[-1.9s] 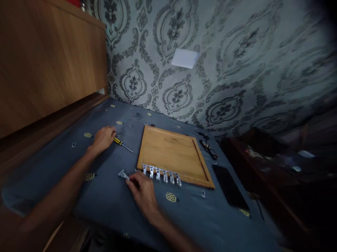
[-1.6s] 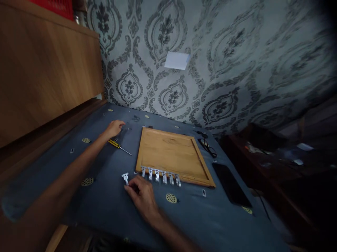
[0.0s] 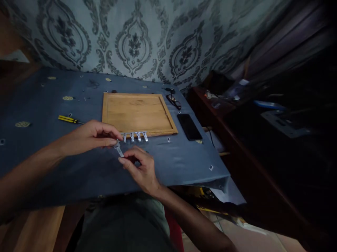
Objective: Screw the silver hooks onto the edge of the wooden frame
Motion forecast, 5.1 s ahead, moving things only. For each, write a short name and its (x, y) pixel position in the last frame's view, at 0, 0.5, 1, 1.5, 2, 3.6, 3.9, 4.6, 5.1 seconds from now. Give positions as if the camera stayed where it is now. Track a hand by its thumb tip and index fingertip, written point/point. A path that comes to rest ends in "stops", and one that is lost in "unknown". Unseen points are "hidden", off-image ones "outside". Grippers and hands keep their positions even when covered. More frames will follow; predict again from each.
silver metal hook: (119, 149) (157, 136) (153, 133) (153, 132) (153, 132) (153, 133) stops
left hand: (117, 141)/(121, 141) (142, 123)/(144, 125) (145, 126)/(146, 132) (144, 129)/(145, 134) (145, 129)/(149, 134) (141, 130)/(154, 132) stops
right hand: (117, 156)/(119, 160) (156, 139)/(157, 145) (154, 137)/(154, 141) (153, 137)/(154, 141) (154, 137)/(154, 141) (157, 139)/(152, 143) (156, 139)/(152, 143) (162, 142)/(153, 133) (161, 143)/(151, 134)

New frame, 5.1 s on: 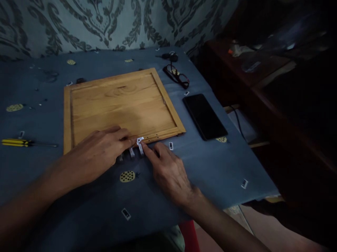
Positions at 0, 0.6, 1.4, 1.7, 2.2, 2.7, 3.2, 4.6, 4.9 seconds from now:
left hand: (118, 144)/(140, 143) (119, 138)/(137, 142) (124, 142)/(134, 146) (126, 142)/(137, 146) (117, 145)/(137, 145) (119, 145)/(136, 146) (120, 145)/(134, 148) outside/(6, 137) (10, 146)/(22, 139)
right hand: (156, 155)/(139, 143) (153, 154)/(139, 144) (155, 152)/(139, 142) (155, 153)/(138, 142) (154, 153)/(139, 143) (138, 156)/(139, 145) (141, 153)/(139, 144) (140, 155)/(140, 151) (140, 154)/(141, 150)

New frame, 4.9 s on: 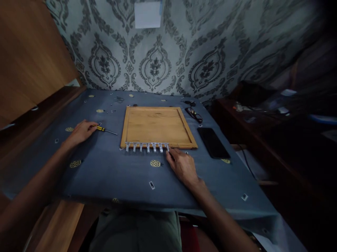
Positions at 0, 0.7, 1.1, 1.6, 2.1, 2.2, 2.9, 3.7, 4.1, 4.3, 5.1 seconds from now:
left hand: (97, 127)/(98, 126) (102, 130)/(101, 127) (95, 133)/(98, 131) (107, 146)/(109, 136) (106, 121)/(103, 118) (108, 117)/(106, 113) (109, 115)/(106, 112) (164, 138)/(163, 140) (167, 140)/(166, 144) (167, 140)/(166, 145) (167, 143)/(165, 145)

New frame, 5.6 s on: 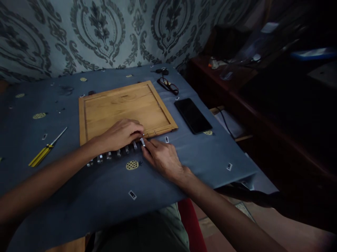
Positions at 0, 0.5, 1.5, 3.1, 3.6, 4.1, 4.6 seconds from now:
yellow-handled screwdriver: (49, 147) (49, 147) (49, 147) (59, 53) (129, 119) (133, 121) (132, 121)
left hand: (141, 135)/(140, 139) (140, 131)/(139, 135) (124, 123)/(126, 124) (47, 40)/(57, 49) (125, 116)/(126, 109) (130, 118)/(130, 113) (130, 119)/(131, 115)

